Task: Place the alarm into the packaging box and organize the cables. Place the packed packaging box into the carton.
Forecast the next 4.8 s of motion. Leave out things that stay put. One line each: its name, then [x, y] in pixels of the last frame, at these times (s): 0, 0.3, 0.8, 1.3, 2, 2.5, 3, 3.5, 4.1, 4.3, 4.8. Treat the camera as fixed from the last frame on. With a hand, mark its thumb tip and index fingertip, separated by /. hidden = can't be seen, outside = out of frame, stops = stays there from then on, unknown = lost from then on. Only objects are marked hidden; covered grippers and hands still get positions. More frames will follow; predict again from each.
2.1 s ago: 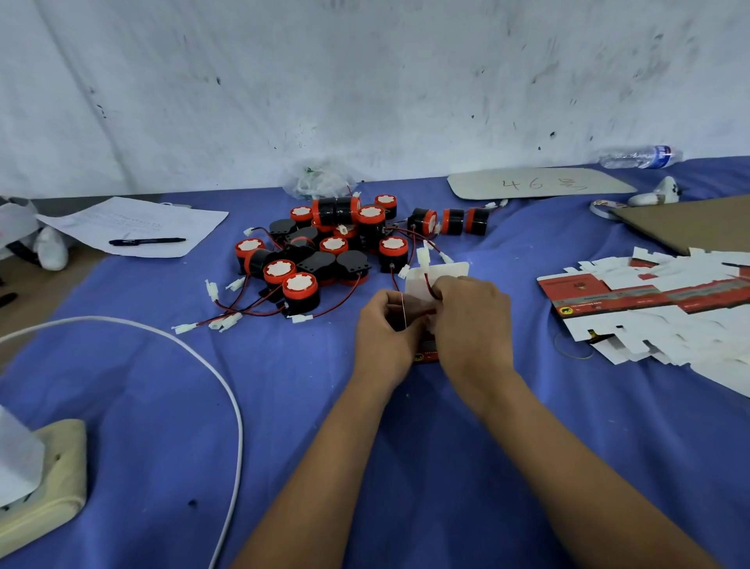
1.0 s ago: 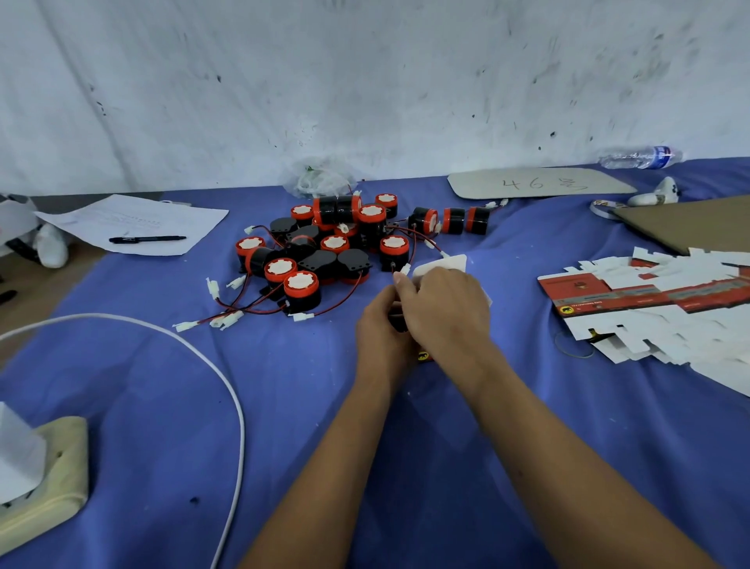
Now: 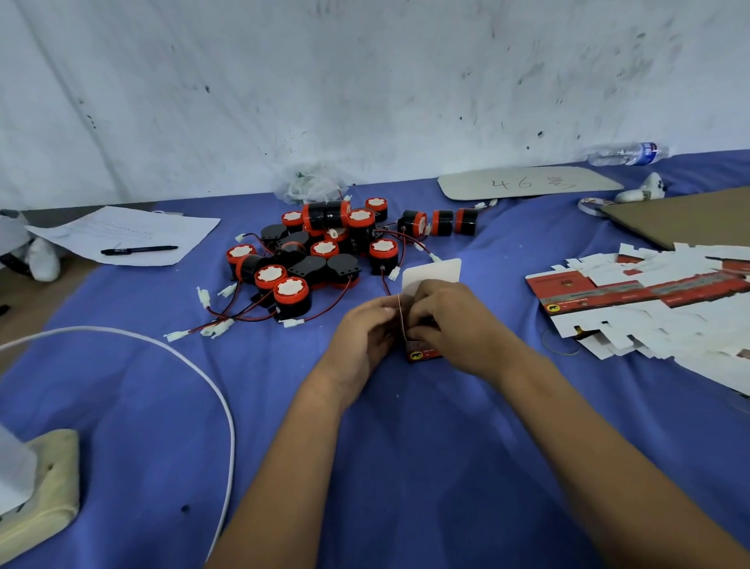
red and white packaging box: [424, 312] [430, 313] [432, 321] [429, 336] [423, 338] [417, 333] [417, 332] [426, 330] [425, 325] [423, 328] [672, 284]
left hand: [397, 317]/[416, 301] [414, 306]/[413, 303] [413, 316]/[416, 297] [389, 326]/[421, 317] [413, 357]/[411, 321] [423, 358]/[408, 296] [400, 325]/[408, 319] [402, 327]/[412, 318] [415, 338]/[413, 325] [406, 335]/[412, 323] [654, 269]/[649, 272]
right hand: [412, 328]/[413, 337] [431, 330]/[426, 351] [443, 304]/[437, 293] [433, 342]/[426, 319] [418, 344]/[420, 321] [420, 331]/[415, 312] [422, 321]/[420, 311] [440, 326]/[439, 324] [453, 346]/[443, 325] [441, 337]/[443, 332] [709, 262]/[691, 255]

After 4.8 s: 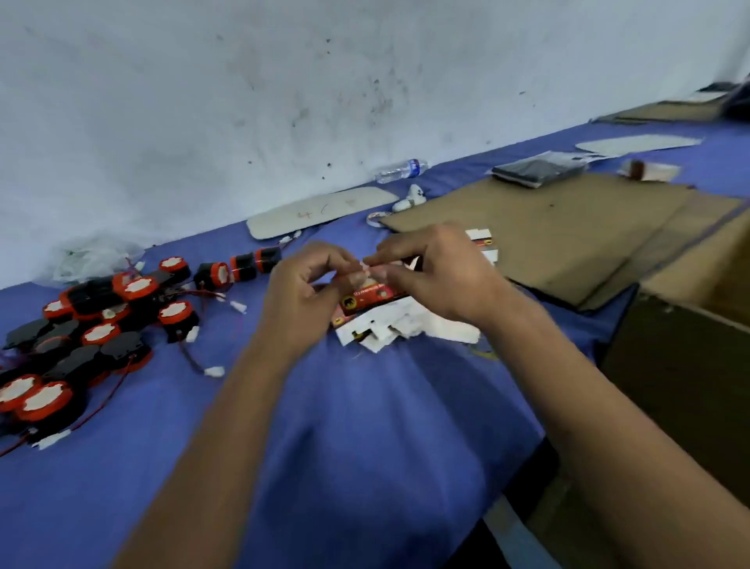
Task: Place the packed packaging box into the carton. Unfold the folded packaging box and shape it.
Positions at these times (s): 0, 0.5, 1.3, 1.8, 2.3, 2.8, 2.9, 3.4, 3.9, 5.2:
red and white packaging box: [361, 308] [361, 308] [361, 308] [354, 305] [225, 329] [158, 355] [155, 364] [156, 350] [140, 355] [181, 382]
left hand: [356, 280]/[352, 283] outside [611, 227]/[622, 227] [312, 300]/[315, 297] [197, 334]/[186, 319] [146, 397]/[160, 362] [164, 402]/[161, 373] [156, 385]/[153, 357] [147, 392]/[169, 363] [170, 397]/[155, 344]
right hand: [375, 269]/[368, 265] outside [749, 205]/[740, 203] [357, 308]/[381, 284] [236, 381]/[236, 284] [139, 417]/[168, 327] [139, 424]/[162, 330] [148, 403]/[170, 319] [123, 412]/[160, 321] [144, 436]/[169, 315]

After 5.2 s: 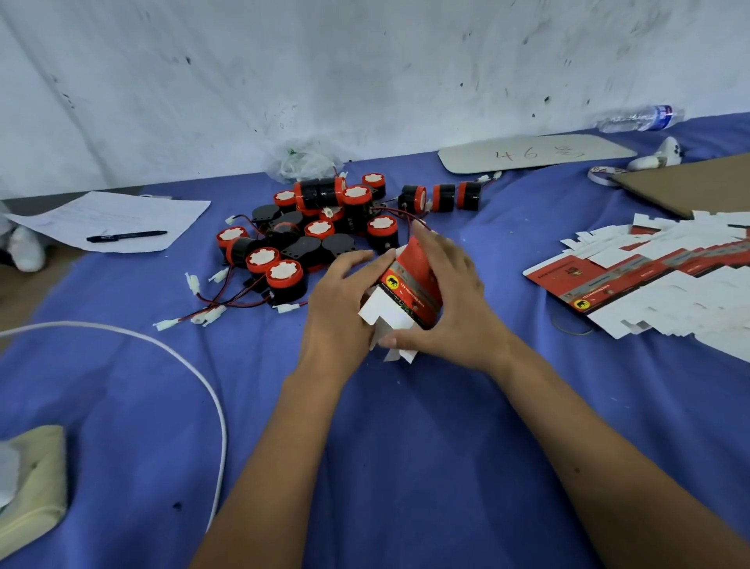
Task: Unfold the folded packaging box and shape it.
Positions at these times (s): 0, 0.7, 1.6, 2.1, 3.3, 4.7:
red and white packaging box: [403, 296] [430, 269] [388, 285] [437, 271] [399, 301] [419, 278]
left hand: [384, 306]/[386, 250] [407, 279]/[416, 264] [377, 286]/[373, 255] [421, 269]/[410, 228] [388, 271]/[393, 257] [420, 309]/[401, 233]
right hand: [378, 336]/[415, 224] [424, 259]/[454, 245] [412, 274]/[391, 241] [444, 250]/[438, 228] [394, 316]/[400, 239] [414, 273]/[416, 255]

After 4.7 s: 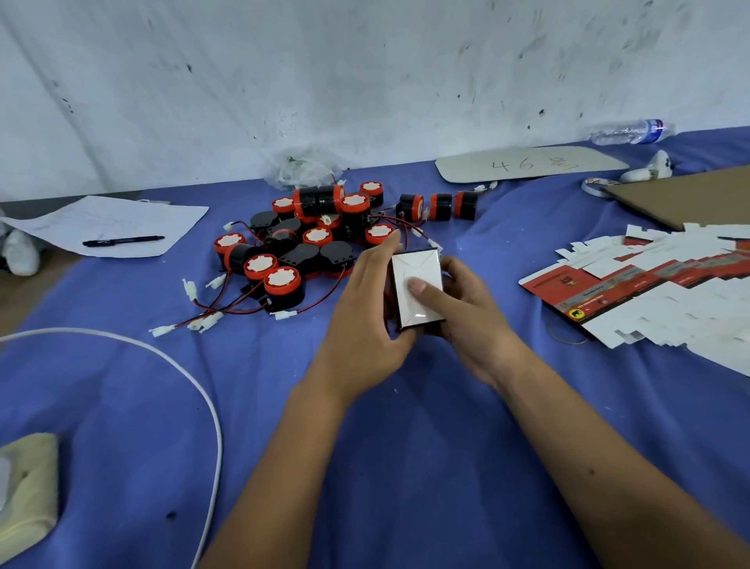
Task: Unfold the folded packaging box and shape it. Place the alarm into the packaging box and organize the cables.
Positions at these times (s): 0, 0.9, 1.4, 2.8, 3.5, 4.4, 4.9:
red and white packaging box: [417, 287] [392, 287] [359, 295] [365, 292] [362, 289] [373, 294] [378, 291]
red and black wired alarm: [380, 237] [380, 237] [380, 237] [365, 293] hidden hidden hidden
left hand: [417, 317]/[399, 242] [385, 281]/[374, 260] [334, 313]/[328, 266] [360, 283]/[364, 272] [365, 285]/[361, 284] [378, 298]/[369, 281] [373, 295]/[371, 274]
right hand: [412, 282]/[413, 264] [390, 328]/[382, 300] [384, 252]/[400, 237] [378, 292]/[357, 273] [373, 279]/[379, 273] [386, 267]/[380, 262] [379, 284]/[368, 278]

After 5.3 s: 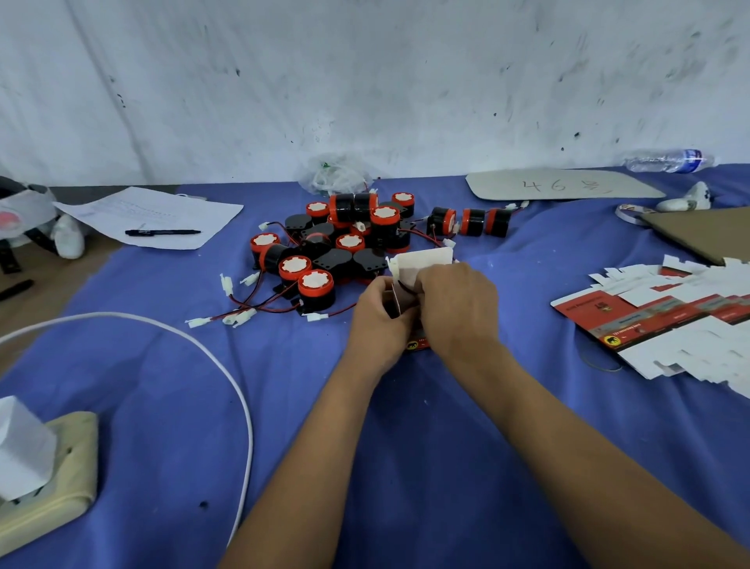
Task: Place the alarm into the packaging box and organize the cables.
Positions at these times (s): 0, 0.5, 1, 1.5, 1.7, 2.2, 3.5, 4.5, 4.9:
red and white packaging box: [414, 299] [419, 301] [426, 307] [424, 303] [423, 300] [422, 300] [433, 328] stops
left hand: [417, 307]/[411, 288] [410, 310]/[414, 286] [415, 308]/[417, 280] [416, 312]/[407, 299] [416, 316]/[408, 301] [399, 306]/[412, 293] [404, 318]/[426, 300] [426, 352]/[423, 300] [428, 350]/[424, 303]
right hand: [436, 287]/[425, 283] [419, 300]/[417, 309] [404, 263]/[408, 294] [410, 291]/[406, 303] [415, 297]/[415, 309] [416, 300]/[413, 315] [444, 319]/[433, 306] [430, 336]/[426, 304] [430, 343]/[424, 305]

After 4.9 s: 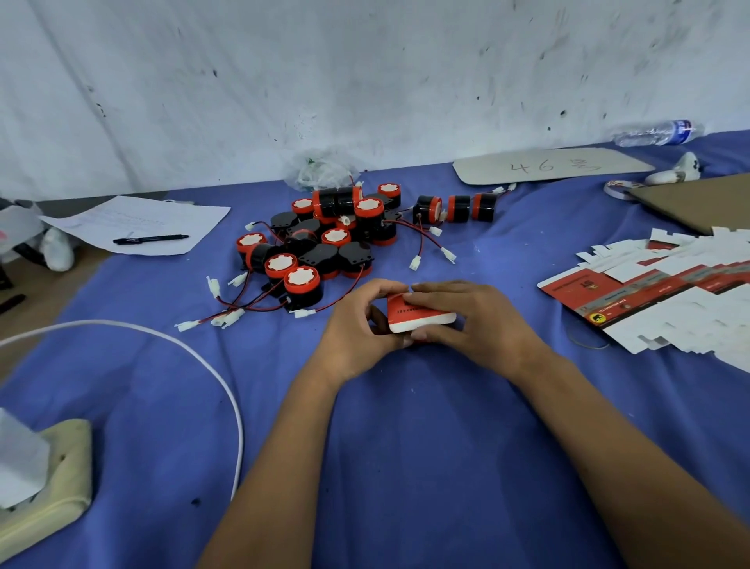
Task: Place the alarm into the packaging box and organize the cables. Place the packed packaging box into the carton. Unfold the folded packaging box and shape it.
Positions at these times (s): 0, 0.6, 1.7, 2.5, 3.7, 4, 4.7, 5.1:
red and white packaging box: [418, 314] [422, 313] [413, 308] outside hidden hidden hidden hidden
red and white packaging box: [606, 300] [606, 300] [606, 300] [606, 300] [604, 293] [638, 275] [403, 266] [414, 275]
left hand: [414, 338]/[408, 292] [415, 328]/[403, 284] [397, 323]/[399, 305] outside [538, 257]/[523, 262] [564, 239]/[566, 251] [386, 288]/[398, 261] [382, 299]/[407, 269]
right hand: [414, 331]/[407, 294] [419, 314]/[416, 299] [427, 320]/[440, 319] outside [586, 339]/[632, 273] [604, 296]/[695, 224] [408, 295]/[429, 239] [410, 300]/[445, 232]

